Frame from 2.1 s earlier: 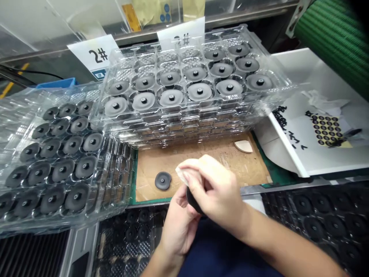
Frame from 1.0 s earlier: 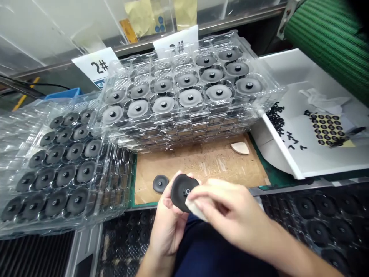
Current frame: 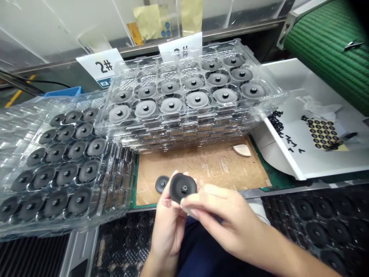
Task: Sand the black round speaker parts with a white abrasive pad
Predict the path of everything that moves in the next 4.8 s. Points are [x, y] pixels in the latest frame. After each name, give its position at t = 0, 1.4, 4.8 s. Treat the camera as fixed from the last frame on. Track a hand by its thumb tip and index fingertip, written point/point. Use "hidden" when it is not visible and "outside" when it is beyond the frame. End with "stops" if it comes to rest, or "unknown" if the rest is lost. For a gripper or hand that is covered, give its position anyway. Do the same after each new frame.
black round speaker part: [183, 189] [203, 188] hidden
white wedge-shaped abrasive pad: [189, 211] [218, 189] [187, 190]
left hand: [182, 192]/[177, 172] [197, 188]/[193, 168] unknown
right hand: [191, 211]/[179, 215] [234, 196]/[220, 190] [215, 188]/[194, 187]

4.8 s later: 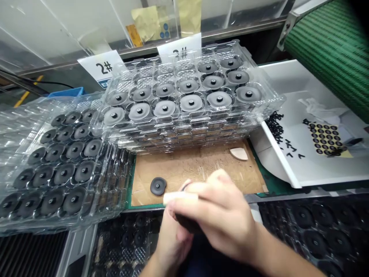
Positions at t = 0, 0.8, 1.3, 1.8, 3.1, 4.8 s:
black round speaker part: hidden [171, 196] [173, 206] [184, 224] [202, 209] [169, 222]
white wedge-shaped abrasive pad: [169, 199] [171, 209] [193, 206] hidden [194, 185] hidden
right hand: [196, 199]/[177, 196] [167, 214]/[152, 214] [188, 208]/[177, 205] [188, 204]/[169, 215] [213, 190]/[196, 190] [171, 197]/[158, 201]

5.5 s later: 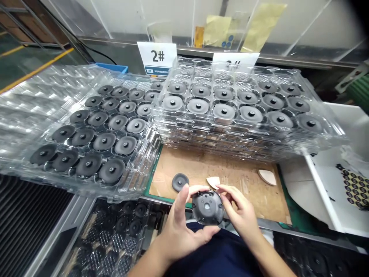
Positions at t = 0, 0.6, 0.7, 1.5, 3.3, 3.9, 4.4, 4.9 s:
black round speaker part: [208, 208] [187, 222] [179, 226] hidden hidden hidden hidden hidden
white wedge-shaped abrasive pad: [213, 182] [213, 182] [213, 182] [213, 182] [213, 182] [213, 182] [213, 182] [209, 192]
black round speaker part: hidden hidden hidden hidden hidden hidden [224, 236] [195, 186]
left hand: [213, 230]/[185, 188] [174, 218]/[187, 231] [168, 221]/[178, 233] [90, 226]/[86, 225] unknown
right hand: [223, 196]/[216, 188] [194, 219]/[196, 229] [188, 219]/[190, 226] [187, 212]/[193, 217] unknown

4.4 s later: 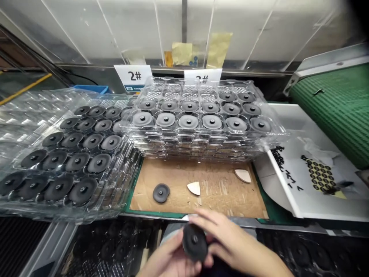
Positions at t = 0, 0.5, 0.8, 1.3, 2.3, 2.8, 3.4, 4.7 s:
white wedge-shaped abrasive pad: [194, 188] [188, 200] [179, 185] [193, 199] hidden hidden [199, 214] hidden
black round speaker part: [195, 242] [168, 195] [177, 197] [190, 194] [217, 245] [204, 213] [199, 204] [184, 233]
left hand: [185, 228]/[203, 232] [157, 195]/[163, 183] [177, 192]/[179, 178] [190, 201]/[190, 182] [223, 240]/[226, 228] [196, 218]/[202, 196] [196, 210]/[198, 193] [184, 222]/[194, 208]
right hand: [209, 238]/[191, 216] [191, 200]/[187, 197] [189, 187]/[182, 180] [194, 201]/[183, 196] [217, 214]/[204, 217] [213, 210]/[207, 205] [209, 215]/[197, 206] [189, 208]/[174, 211]

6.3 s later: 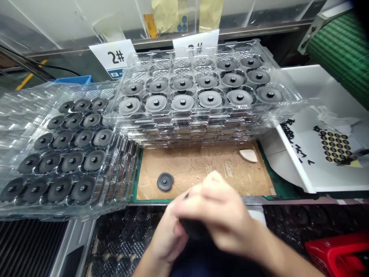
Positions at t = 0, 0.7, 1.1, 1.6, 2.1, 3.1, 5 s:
white wedge-shaped abrasive pad: hidden [182, 191] [191, 206] [216, 197] [206, 210] [183, 195] [206, 170]
black round speaker part: [194, 226] [192, 190] [187, 190] [194, 194] [192, 191] hidden [186, 200]
left hand: [185, 219]/[196, 185] [183, 194]/[183, 175] [183, 198]/[185, 174] [184, 199]/[185, 173] [186, 196]/[184, 171] unknown
right hand: [198, 200]/[179, 204] [195, 191]/[182, 184] [195, 198]/[181, 194] [219, 205]/[206, 200] [214, 195]/[200, 192] [197, 199]/[181, 192] [210, 173]/[197, 172]

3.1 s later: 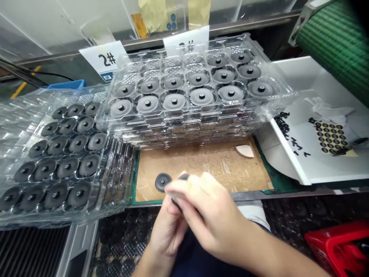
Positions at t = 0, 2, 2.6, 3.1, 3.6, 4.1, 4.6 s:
white wedge-shaped abrasive pad: [174, 194] [200, 168] [194, 205] [207, 182] [185, 172] [204, 167] [201, 167]
black round speaker part: hidden [179, 198] [184, 193] [187, 199] [191, 207] [167, 196] [185, 202]
right hand: [189, 197]/[173, 191] [205, 171]/[192, 170] [190, 203]/[175, 199] [216, 193]/[200, 188] [202, 170]/[187, 169] [208, 168]/[201, 165] [196, 199]/[191, 192]

